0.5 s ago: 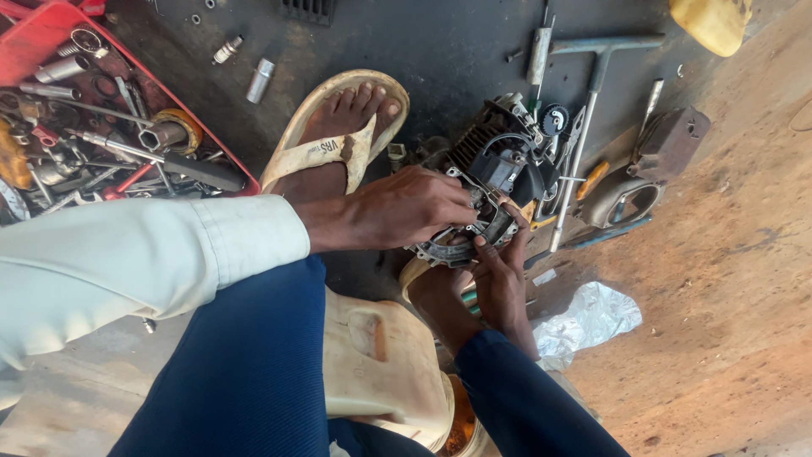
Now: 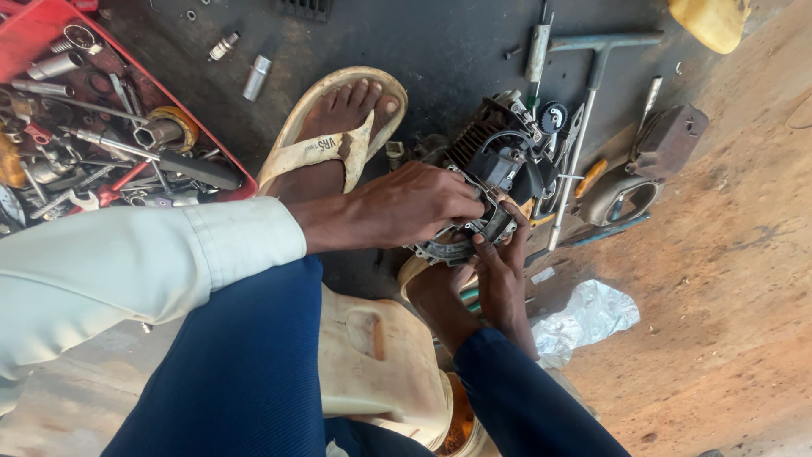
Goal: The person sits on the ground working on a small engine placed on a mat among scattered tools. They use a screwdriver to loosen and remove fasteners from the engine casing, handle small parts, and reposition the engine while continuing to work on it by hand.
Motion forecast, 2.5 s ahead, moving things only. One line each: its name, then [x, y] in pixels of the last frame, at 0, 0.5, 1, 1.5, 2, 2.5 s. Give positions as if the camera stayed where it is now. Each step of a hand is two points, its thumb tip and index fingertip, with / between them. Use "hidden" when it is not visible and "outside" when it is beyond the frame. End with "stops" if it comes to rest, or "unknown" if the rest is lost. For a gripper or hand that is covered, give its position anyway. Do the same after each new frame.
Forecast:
left hand: [452, 219]/[467, 217] [463, 218]/[464, 212] [456, 206]/[452, 195] [439, 199]/[426, 171] [466, 215]/[478, 151] [464, 214]/[469, 169]
right hand: [478, 238]/[503, 202] [473, 236]/[486, 216] [478, 229]/[479, 214] [464, 225]/[468, 216] [495, 221]/[497, 209] [486, 221]/[488, 212]

